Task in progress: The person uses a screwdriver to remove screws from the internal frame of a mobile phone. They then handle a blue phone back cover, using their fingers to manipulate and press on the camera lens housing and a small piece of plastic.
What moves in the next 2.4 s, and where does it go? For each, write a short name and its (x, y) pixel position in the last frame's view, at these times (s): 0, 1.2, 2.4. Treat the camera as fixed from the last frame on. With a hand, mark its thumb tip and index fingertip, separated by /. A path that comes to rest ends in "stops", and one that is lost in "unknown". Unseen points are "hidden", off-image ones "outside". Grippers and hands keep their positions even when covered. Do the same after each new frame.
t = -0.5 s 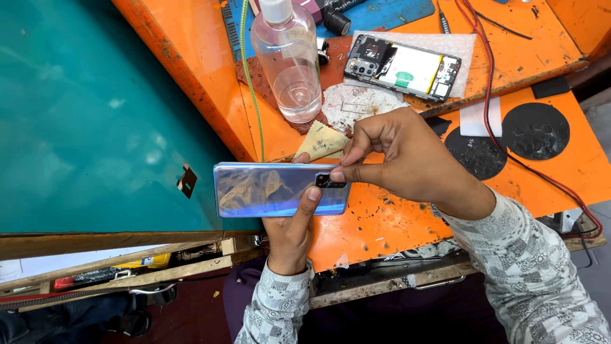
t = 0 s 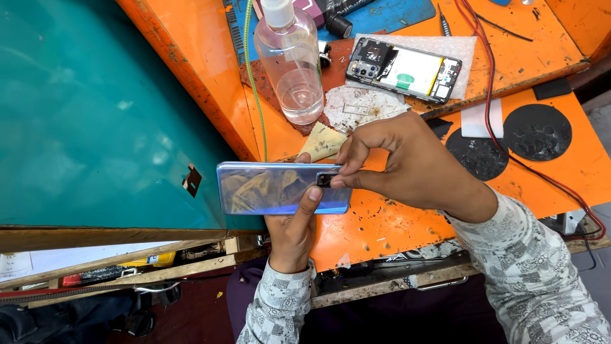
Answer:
left hand: (316, 190)/(298, 159) (304, 193)/(287, 147) (311, 190)/(289, 155)
right hand: (335, 188)/(355, 177) (343, 202)/(353, 188) (338, 202)/(337, 187)

